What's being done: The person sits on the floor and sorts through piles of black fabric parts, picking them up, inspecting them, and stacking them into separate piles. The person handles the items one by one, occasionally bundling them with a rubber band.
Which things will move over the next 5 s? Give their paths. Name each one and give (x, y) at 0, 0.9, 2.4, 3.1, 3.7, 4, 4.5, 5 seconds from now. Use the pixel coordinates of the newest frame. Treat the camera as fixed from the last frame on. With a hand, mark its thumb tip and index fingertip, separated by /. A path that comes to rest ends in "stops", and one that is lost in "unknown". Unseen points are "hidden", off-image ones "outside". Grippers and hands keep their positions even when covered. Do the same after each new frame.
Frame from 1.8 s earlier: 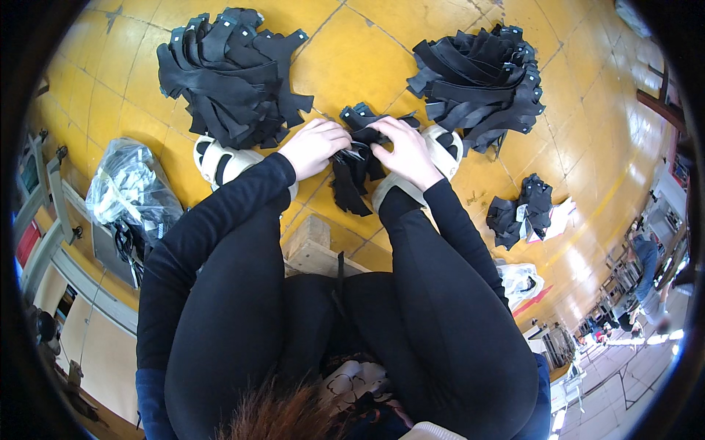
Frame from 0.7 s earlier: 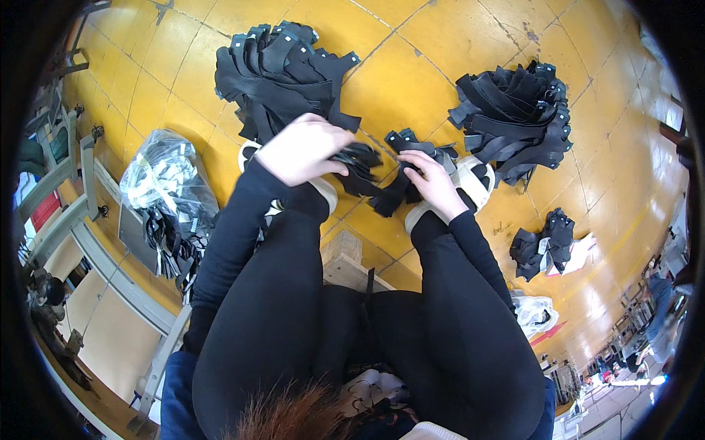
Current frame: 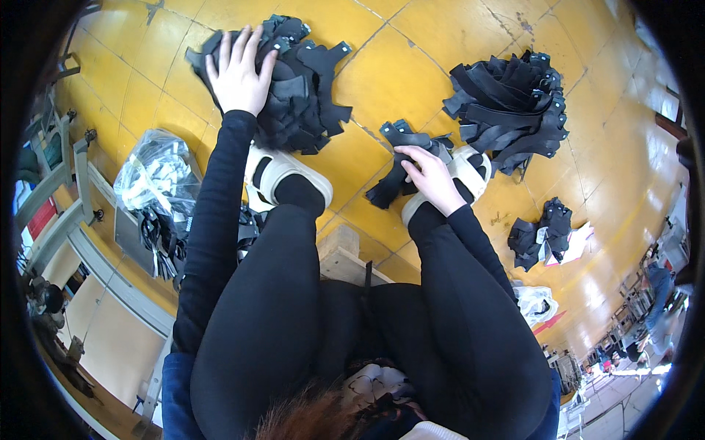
black fabric piece: hidden hidden hidden hidden hidden hidden (385, 146) (354, 178)
small bunch of black fabric pieces: (403, 154) (402, 152) (403, 156) (392, 180) (387, 176) (392, 167) (396, 173) (382, 172)
left hand: (274, 52)/(260, 25) (336, 133)/(356, 118) (377, 171)/(390, 170) (375, 178)/(385, 173) (378, 178)/(374, 170) (376, 176)/(380, 161) (367, 166)/(377, 141) (343, 174)/(348, 171)
right hand: (404, 164)/(398, 151) (422, 149)/(426, 136) (420, 154)/(423, 142) (399, 190)/(406, 186) (389, 180)/(390, 163) (393, 177)/(399, 167) (401, 168)/(405, 137) (388, 169)/(388, 162)

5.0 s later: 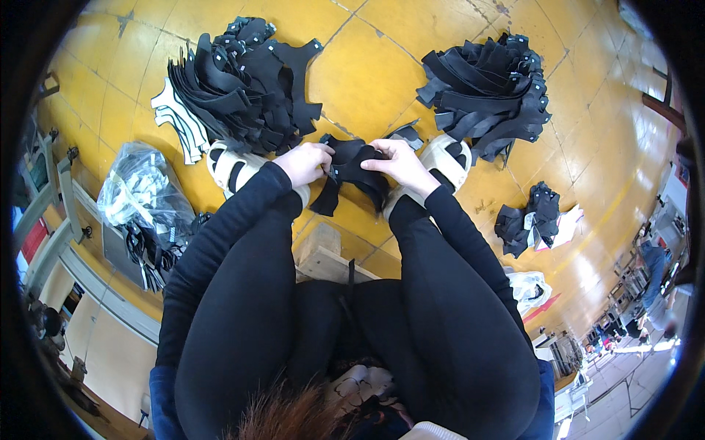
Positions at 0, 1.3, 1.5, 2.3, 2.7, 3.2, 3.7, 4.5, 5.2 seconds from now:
black fabric piece: (331, 176) (205, 81) (205, 81) hidden hidden hidden hidden hidden hidden
black Y-shaped fabric piece: hidden (343, 155) (347, 144) (203, 96) (187, 80) stops
small bunch of black fabric pieces: (358, 167) (353, 175) (357, 172) (505, 166) (536, 103) stops
black fabric piece with white backing: (405, 134) (405, 134) (405, 134) (405, 134) (405, 134) (394, 150) (375, 142) (373, 136) (214, 83)
left hand: (319, 172)/(324, 168) (316, 135)/(322, 120) (341, 130)/(348, 134) (153, 94)/(165, 81) (154, 89)/(147, 82) (209, 73)/(202, 50) (364, 155)/(372, 107) (360, 142)/(365, 135) (223, 92)/(193, 59)
right hand: (364, 165)/(364, 157) (364, 181)/(360, 169) (365, 175)/(361, 158) (521, 154)/(544, 119) (555, 90)/(570, 84) (409, 145)/(399, 134) (386, 151)/(392, 129) (385, 145)/(394, 131) (425, 147)/(420, 137)

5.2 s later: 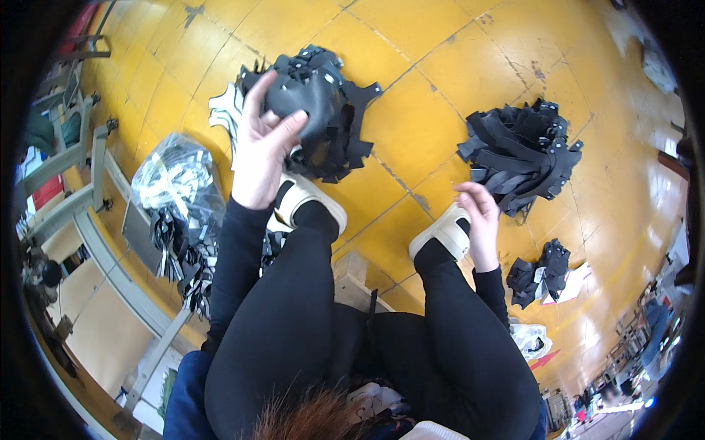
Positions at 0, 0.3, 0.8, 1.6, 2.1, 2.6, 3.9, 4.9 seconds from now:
black fabric piece with white backing: (303, 107) (387, 171) (551, 154) (525, 162) (525, 162) (525, 162) hidden hidden
bundle of black fabric pieces with tag: (528, 279) (528, 279) (528, 279) (528, 279) (533, 259) (523, 252) (580, 392) (602, 380)
left hand: (303, 116)/(275, 76) (383, 184)/(379, 146) (308, 197)/(312, 189) (285, 141)/(288, 140) (284, 137)/(287, 136) (279, 144)/(283, 144) (562, 334)/(593, 343) (565, 369)/(580, 373)
right hand: (459, 198)/(456, 188) (393, 215)/(383, 198) (537, 168)/(562, 155) (485, 188)/(513, 181) (518, 249)/(531, 260) (509, 239)/(514, 243) (531, 312)/(591, 276) (594, 276)/(602, 253)

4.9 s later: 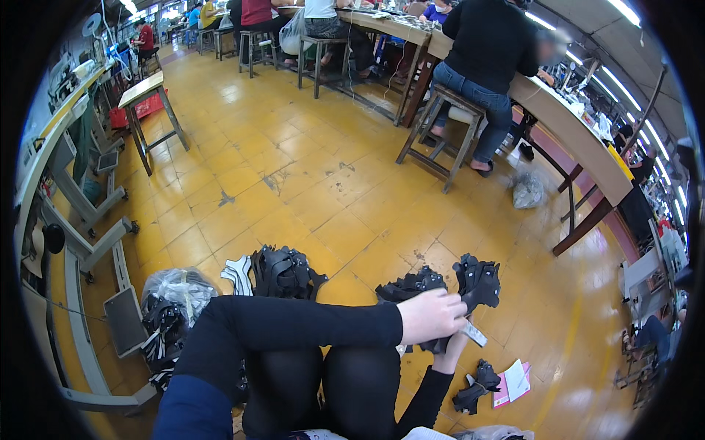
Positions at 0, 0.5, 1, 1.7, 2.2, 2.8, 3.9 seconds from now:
bundle of black fabric pieces with tag: (465, 306) (469, 296) (439, 275) (434, 277) (431, 263) (448, 263) (348, 310)
yellow rubber band: hidden (459, 306) (432, 295) (418, 312) (418, 302) (425, 310) hidden
left hand: (446, 326)/(456, 320) (462, 315)/(457, 290) (456, 273)/(457, 260) (455, 280)/(453, 260) (437, 247)/(445, 248) (441, 255)/(452, 257) (358, 312)/(353, 313)
right hand: (463, 313)/(461, 301) (464, 314)/(474, 298) (438, 301)/(450, 286) (419, 327)/(426, 325) (425, 324)/(431, 328) (424, 325)/(437, 338) (412, 430)/(400, 423)

